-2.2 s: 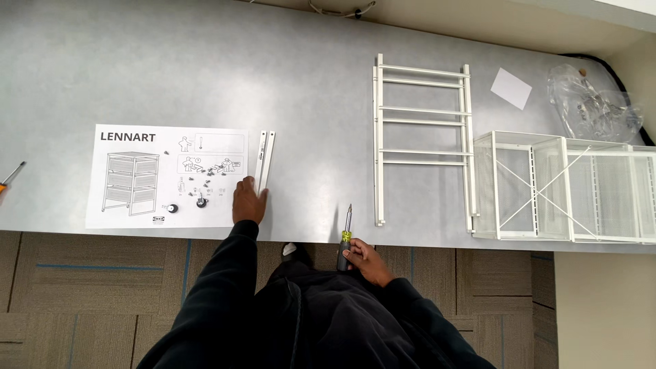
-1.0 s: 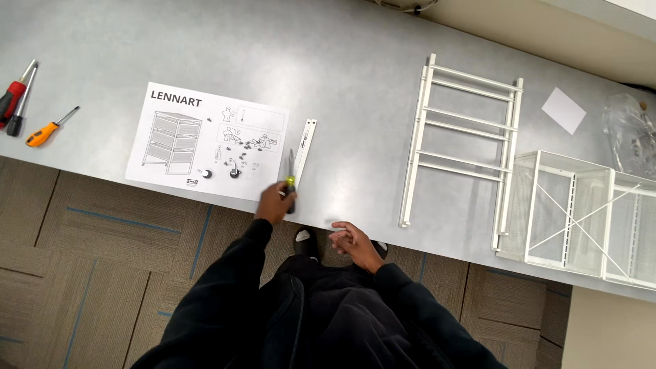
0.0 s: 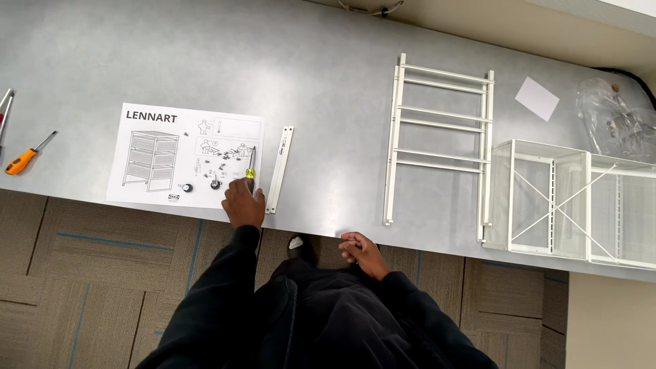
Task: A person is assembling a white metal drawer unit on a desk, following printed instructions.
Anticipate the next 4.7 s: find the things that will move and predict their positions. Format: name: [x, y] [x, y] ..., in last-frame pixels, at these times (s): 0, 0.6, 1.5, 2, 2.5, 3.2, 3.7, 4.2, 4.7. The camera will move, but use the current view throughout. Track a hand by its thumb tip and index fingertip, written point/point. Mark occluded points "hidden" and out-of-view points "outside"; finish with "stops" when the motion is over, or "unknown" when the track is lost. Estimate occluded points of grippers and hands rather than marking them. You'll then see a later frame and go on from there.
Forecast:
left hand: [259, 190]/[248, 184] [311, 222]/[310, 216] [347, 186]/[345, 181] [296, 174]/[292, 162] [364, 172]/[348, 157] [379, 178]/[363, 155] [317, 179]/[301, 164] [324, 189]/[318, 175] [350, 203]/[354, 200]
right hand: [344, 244]/[341, 237] [378, 241]/[372, 235] [462, 190]/[456, 175] [545, 189]/[529, 168] [446, 194]/[449, 169] [451, 190]/[435, 170] [503, 197]/[487, 180] [500, 194]/[484, 178] [464, 198]/[457, 189]

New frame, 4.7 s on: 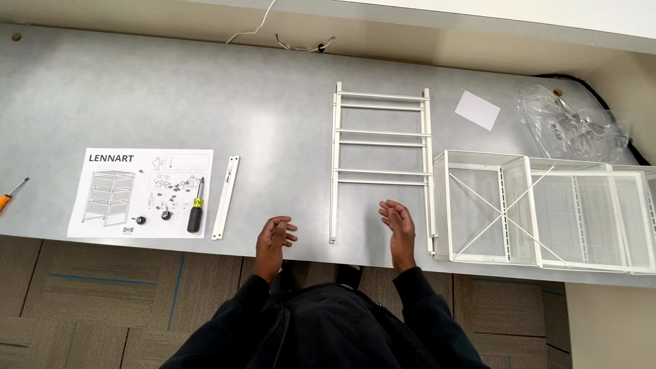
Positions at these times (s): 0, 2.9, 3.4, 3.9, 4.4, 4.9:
white ladder-like side frame: [383, 157] [355, 150] [353, 148] [302, 154] [255, 157] [269, 147]
left hand: [282, 222]/[289, 219] [213, 350]/[251, 348] [301, 218]/[292, 212] [250, 238]/[252, 243] [201, 241]/[205, 246] [217, 220]/[219, 224]
right hand: [392, 209]/[388, 202] [367, 204]/[371, 189] [400, 206]/[400, 208] [359, 210]/[358, 211] [307, 217]/[311, 212] [318, 210]/[325, 197]

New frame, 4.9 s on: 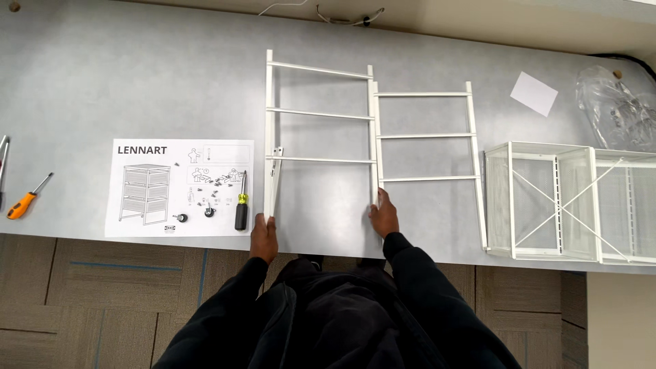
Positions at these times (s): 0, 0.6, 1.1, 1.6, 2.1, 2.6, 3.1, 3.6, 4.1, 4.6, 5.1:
white ladder-like side frame: [322, 137] [340, 142] [338, 145] [336, 147] stops
short white metal bar: [278, 182] [278, 182] [278, 182] [271, 180] [263, 181] [266, 181] [272, 188] [331, 216] [280, 223] [263, 236] [260, 241]
short white metal bar with label: [274, 179] [274, 179] [274, 179] [266, 179] [258, 181] [258, 180] [256, 185] [256, 185] [256, 185] [256, 185] [261, 182]
left hand: [270, 217]/[270, 220] [291, 214]/[290, 216] [282, 214]/[277, 214] [274, 209]/[275, 193] [269, 217]/[263, 198] [271, 216]/[263, 202] [281, 208]/[272, 201] [311, 247]/[309, 235] [254, 244]/[254, 243] [256, 235]/[252, 232] [265, 215]/[252, 206]
right hand: [373, 204]/[378, 190] [395, 214]/[397, 209] [387, 228]/[394, 221] [385, 231]/[390, 224] [377, 234]/[383, 225] [375, 241]/[380, 230] [371, 248]/[374, 238] [323, 214]/[324, 216] [283, 221]/[283, 216] [260, 238]/[267, 229] [305, 237]/[304, 223]

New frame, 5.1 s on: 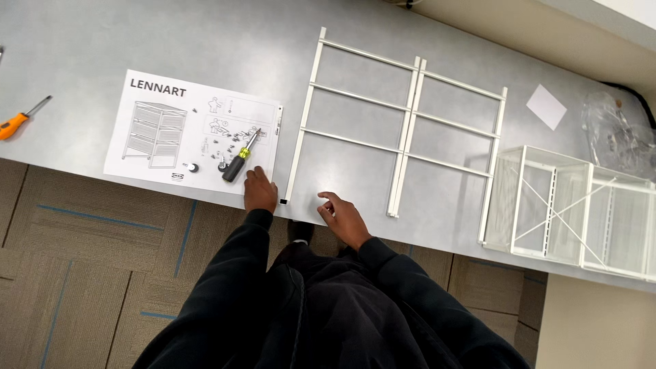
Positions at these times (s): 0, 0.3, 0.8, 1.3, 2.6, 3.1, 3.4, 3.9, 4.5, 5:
white ladder-like side frame: [449, 148] [449, 148] [449, 148] [449, 148] [449, 148] [449, 148] [449, 148] [449, 148] [449, 148] [495, 133]
short white metal bar with label: [275, 149] [278, 148] [345, 130] [461, 212] [443, 224] [427, 223] [420, 226] [411, 220] stops
left hand: [272, 183]/[260, 172] [281, 181]/[272, 177] [308, 181]/[305, 175] [383, 217]/[380, 200] [415, 228]/[404, 198] [346, 235]/[343, 219] [329, 222]/[327, 210] [343, 229]/[343, 217] [336, 252]/[333, 242] [429, 196]/[428, 191]
right hand: [319, 209]/[319, 195] [336, 216]/[332, 205] [365, 181]/[347, 175] [467, 198]/[443, 189] [414, 213]/[421, 220] [400, 215]/[409, 219] [397, 219]/[401, 221] [392, 217]/[394, 216] [393, 212]/[393, 208] [471, 199]/[474, 198]

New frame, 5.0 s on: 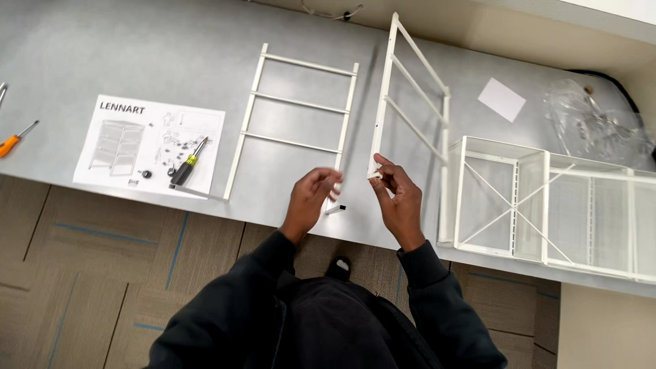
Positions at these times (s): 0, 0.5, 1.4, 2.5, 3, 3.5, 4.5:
white ladder-like side frame: [414, 118] [426, 113] [532, 131] [303, 44] [308, 59] [303, 70] [291, 81]
left hand: [334, 177]/[339, 174] [411, 154]/[419, 151] [410, 175]/[392, 141] [187, 123]/[199, 140] [201, 125]/[211, 138] [191, 127]/[209, 128] [205, 158]/[207, 150]
right hand: [373, 177]/[377, 176] [435, 193]/[408, 191] [605, 312]/[554, 269] [371, 155]/[356, 170] [368, 156]/[355, 172] [363, 154]/[351, 170] [350, 156]/[343, 169]

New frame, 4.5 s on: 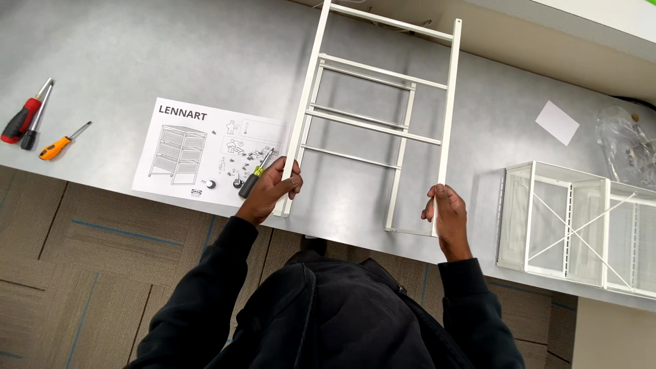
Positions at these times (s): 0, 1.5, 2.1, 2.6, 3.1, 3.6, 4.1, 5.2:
black and yellow screwdriver: [256, 173] [256, 173] [256, 173] [256, 173] [256, 173] [256, 173] [262, 174] [330, 253]
white ladder-like side frame: [353, 142] [363, 144] [397, 134] [408, 128] [398, 132] [406, 121] stops
white ladder-like side frame: [377, 103] [460, 114] [493, 133] [488, 145] [498, 142] stops
short white metal bar: [281, 214] [331, 240] [435, 258] [449, 256] [459, 245] [474, 246] stops
short white metal bar with label: [411, 233] [452, 243] [445, 245] [436, 245] [414, 232] [391, 217] stops
left hand: [298, 180]/[298, 171] [303, 223]/[304, 219] [376, 223]/[367, 226] [400, 220]/[391, 223] [379, 192]/[391, 199] [298, 209]/[298, 213] [264, 191]/[254, 181] [248, 173]/[249, 169]
right hand: [440, 184]/[429, 196] [487, 206]/[480, 213] [458, 208]/[451, 215] [436, 215]/[438, 213] [432, 228]/[439, 220] [427, 254]/[437, 247] [348, 249]/[349, 247] [335, 253]/[328, 250]

